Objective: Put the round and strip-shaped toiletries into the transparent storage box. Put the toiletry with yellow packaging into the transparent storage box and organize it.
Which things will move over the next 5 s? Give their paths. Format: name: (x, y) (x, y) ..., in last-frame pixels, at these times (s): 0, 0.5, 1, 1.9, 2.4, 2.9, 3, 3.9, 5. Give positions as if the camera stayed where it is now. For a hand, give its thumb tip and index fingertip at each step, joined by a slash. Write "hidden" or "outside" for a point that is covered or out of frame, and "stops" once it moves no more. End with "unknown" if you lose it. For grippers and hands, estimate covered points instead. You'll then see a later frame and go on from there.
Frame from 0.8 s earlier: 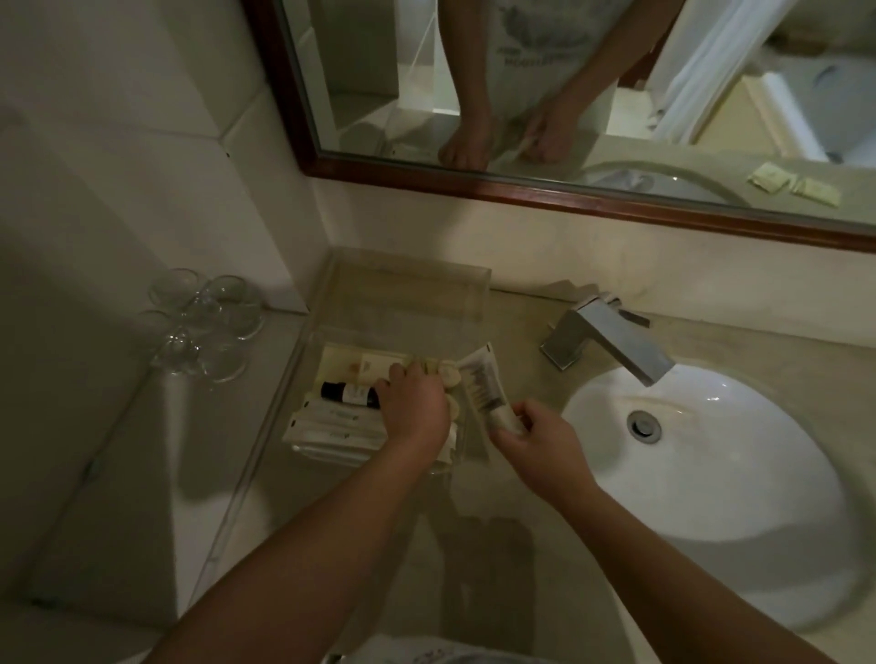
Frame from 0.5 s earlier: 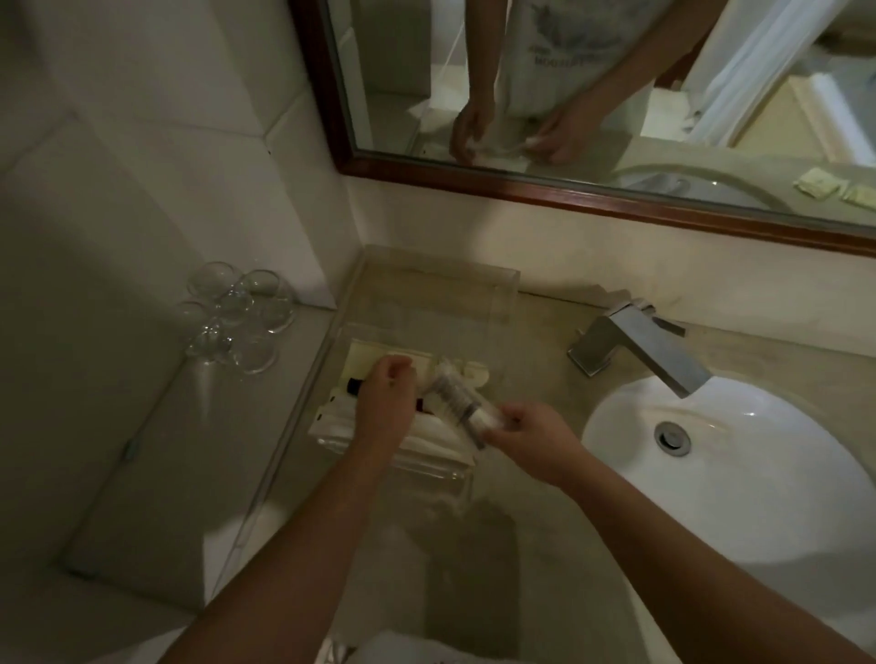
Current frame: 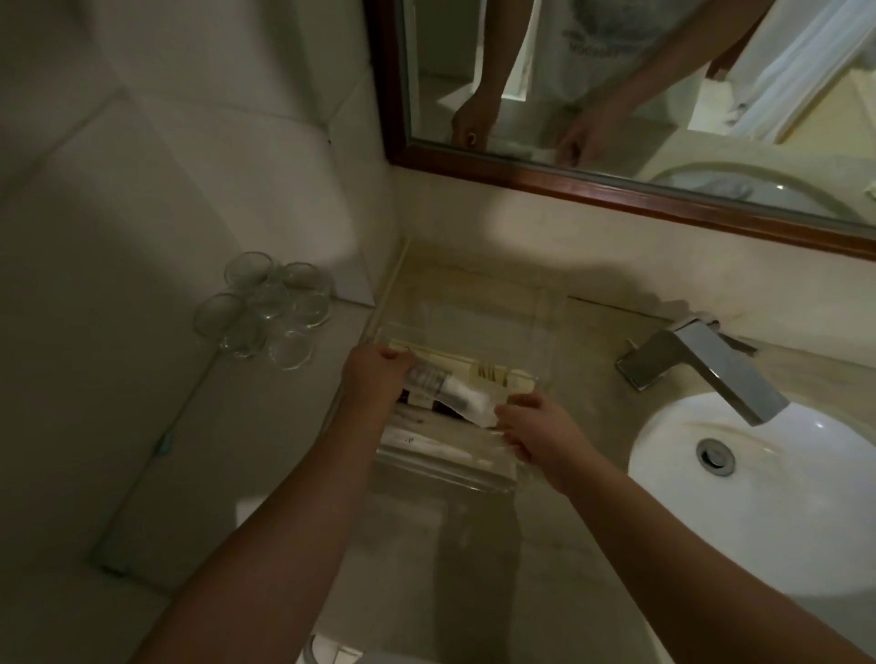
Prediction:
white toiletry tube in clear wrapper: (449, 390) (448, 375) (450, 372) stops
yellow toiletry packet: hidden hidden hidden outside outside outside outside outside (435, 504)
yellow toiletry packet: hidden hidden hidden outside outside outside outside outside (523, 494)
left hand: (413, 353)/(409, 365) (393, 363)/(392, 346) (391, 364)/(396, 356) outside outside outside outside outside (438, 535)/(431, 523)
right hand: (494, 410)/(499, 405) (491, 409)/(488, 393) (490, 409)/(494, 386) outside outside outside outside outside (541, 488)/(546, 464)

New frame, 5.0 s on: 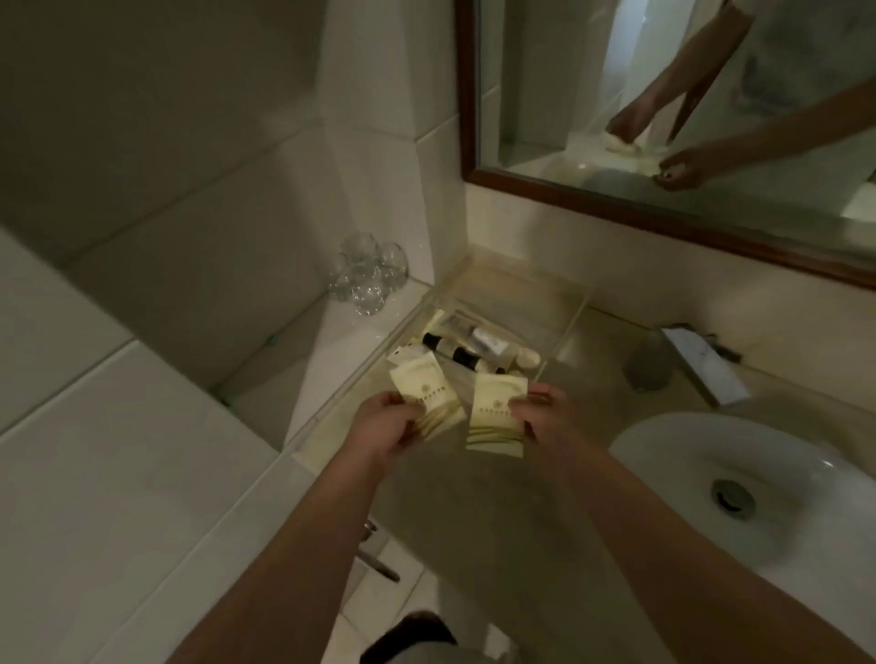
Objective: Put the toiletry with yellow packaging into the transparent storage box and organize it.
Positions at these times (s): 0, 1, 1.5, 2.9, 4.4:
yellow toiletry packet: (427, 394) (430, 355) (430, 356) (427, 363) (439, 343)
yellow toiletry packet: (497, 413) (480, 384) (471, 381) (472, 384) (492, 368)
transparent storage box drawer: (463, 363) (463, 363) (463, 363) (463, 363) (475, 346)
left hand: (422, 412)/(420, 404) (431, 373)/(424, 359) (436, 368)/(453, 350) (434, 383)/(442, 354) (408, 324)/(415, 314)
right hand: (508, 406)/(518, 391) (486, 362)/(481, 360) (476, 389)/(478, 358) (465, 390)/(467, 364) (525, 385)/(514, 388)

